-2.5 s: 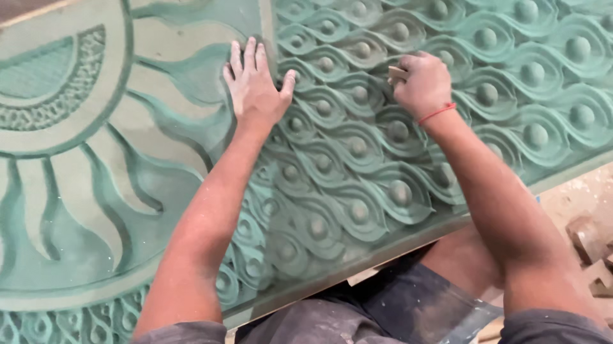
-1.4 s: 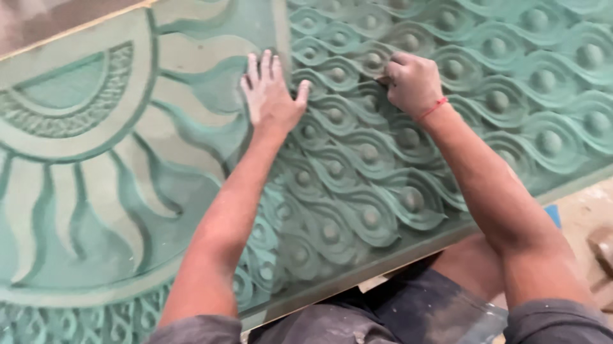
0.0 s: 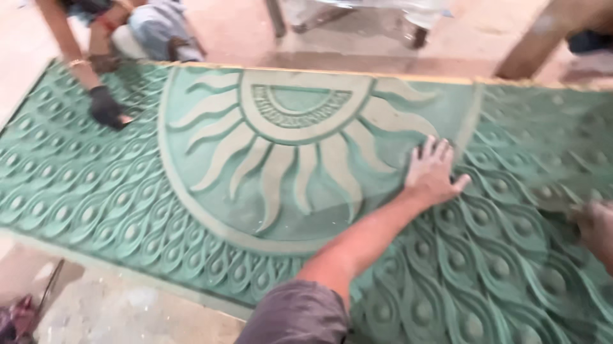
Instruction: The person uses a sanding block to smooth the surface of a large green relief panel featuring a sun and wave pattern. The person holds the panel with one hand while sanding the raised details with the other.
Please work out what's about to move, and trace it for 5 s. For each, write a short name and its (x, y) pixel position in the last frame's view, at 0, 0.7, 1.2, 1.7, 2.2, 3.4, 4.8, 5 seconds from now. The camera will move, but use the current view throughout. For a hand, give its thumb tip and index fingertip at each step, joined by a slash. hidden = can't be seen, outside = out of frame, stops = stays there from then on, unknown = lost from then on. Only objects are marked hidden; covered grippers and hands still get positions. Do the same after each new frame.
small tan sanding block: (576, 212) (599, 239) (601, 241) (596, 231) (596, 235) (572, 218) outside (586, 259)
right hand: (557, 219)/(560, 214) (561, 235)/(571, 228) (603, 243)/outside (599, 230)/(608, 233) (596, 243)/(601, 240) (579, 225)/(580, 223) outside (601, 267)/(582, 252)

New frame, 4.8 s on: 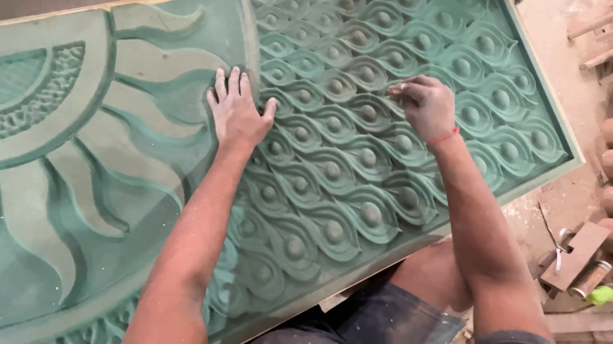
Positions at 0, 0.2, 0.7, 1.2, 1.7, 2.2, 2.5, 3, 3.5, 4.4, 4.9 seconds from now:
small tan sanding block: (394, 93) (381, 126) (374, 129) (371, 127) (349, 111) (357, 115) (346, 102) (374, 112) (366, 100) (379, 114) (372, 112)
right hand: (402, 98)/(391, 90) (390, 127)/(377, 122) (382, 130)/(377, 125) (382, 135)/(373, 127) (359, 119)/(351, 114) (359, 117)/(359, 117) (355, 109)/(354, 108) (365, 114)/(381, 108) (366, 107)/(375, 104) (379, 115)/(394, 110) (376, 114)/(384, 111)

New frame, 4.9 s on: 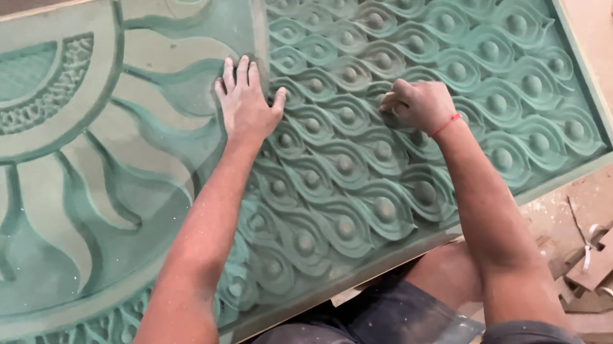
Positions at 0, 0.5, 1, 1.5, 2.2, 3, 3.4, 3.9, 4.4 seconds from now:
small tan sanding block: (388, 101) (400, 92) (386, 98) (384, 95) (396, 92) (393, 99) (377, 94) (396, 81) (392, 97)
right hand: (393, 103)/(401, 99) (398, 95)/(401, 94) (388, 100)/(390, 97) (387, 99)/(388, 102) (392, 93)/(392, 91) (389, 99)/(390, 103) (383, 97)/(383, 97) (399, 85)/(393, 79) (383, 100)/(399, 96)

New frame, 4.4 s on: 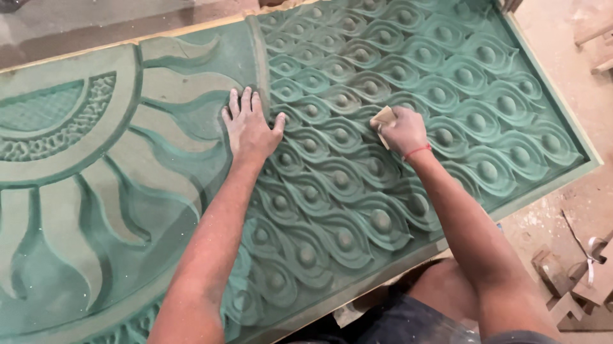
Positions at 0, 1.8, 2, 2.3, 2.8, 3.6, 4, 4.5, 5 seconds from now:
small tan sanding block: (382, 120) (389, 121) (383, 117) (386, 121) (382, 114) (386, 122) (382, 125) (392, 110) (377, 112)
right hand: (374, 123)/(388, 119) (370, 118)/(383, 127) (380, 113)/(395, 119) (376, 118)/(390, 116) (378, 110)/(390, 111) (387, 127)/(389, 117) (387, 126)/(382, 125) (387, 118)/(393, 112) (379, 115)/(385, 112)

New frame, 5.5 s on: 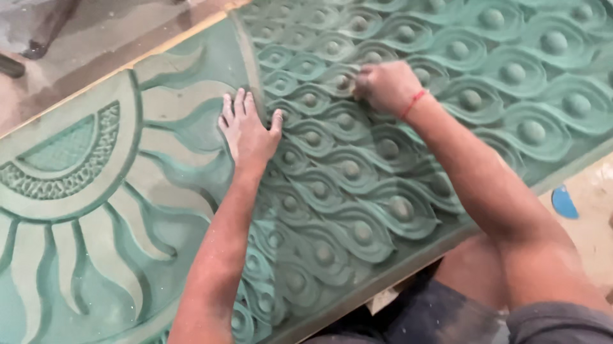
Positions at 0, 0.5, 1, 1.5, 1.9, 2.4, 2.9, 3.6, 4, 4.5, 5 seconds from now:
small tan sanding block: (361, 83) (404, 80) (402, 98) (385, 109) (374, 112) (370, 112) (368, 112) (372, 108) (387, 120) (376, 123) (360, 120)
right hand: (368, 91)/(364, 91) (410, 90)/(412, 77) (399, 107)/(401, 93) (388, 111)/(387, 111) (378, 117)/(383, 115) (376, 115)/(382, 115) (376, 116)/(380, 113) (372, 111)/(381, 110) (392, 122)/(385, 121) (385, 125)/(380, 124) (364, 130)/(355, 130)

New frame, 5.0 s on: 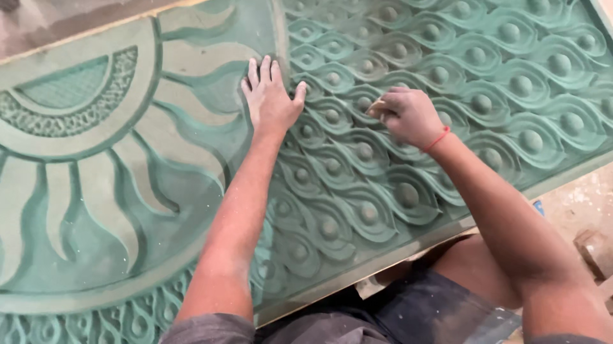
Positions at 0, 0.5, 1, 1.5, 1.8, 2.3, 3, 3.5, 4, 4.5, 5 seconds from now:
small tan sanding block: (376, 108) (367, 117) (358, 115) (370, 118) (361, 117) (360, 129) (360, 120) (368, 122) (363, 122) (365, 123) (377, 89)
right hand: (379, 118)/(370, 117) (363, 120)/(369, 121) (361, 117)/(369, 119) (362, 118)/(371, 121) (363, 114)/(367, 113) (368, 131)/(363, 130) (378, 130)/(364, 119) (375, 129)/(370, 123) (376, 123)/(369, 120) (368, 130)/(366, 127) (382, 95)/(374, 90)

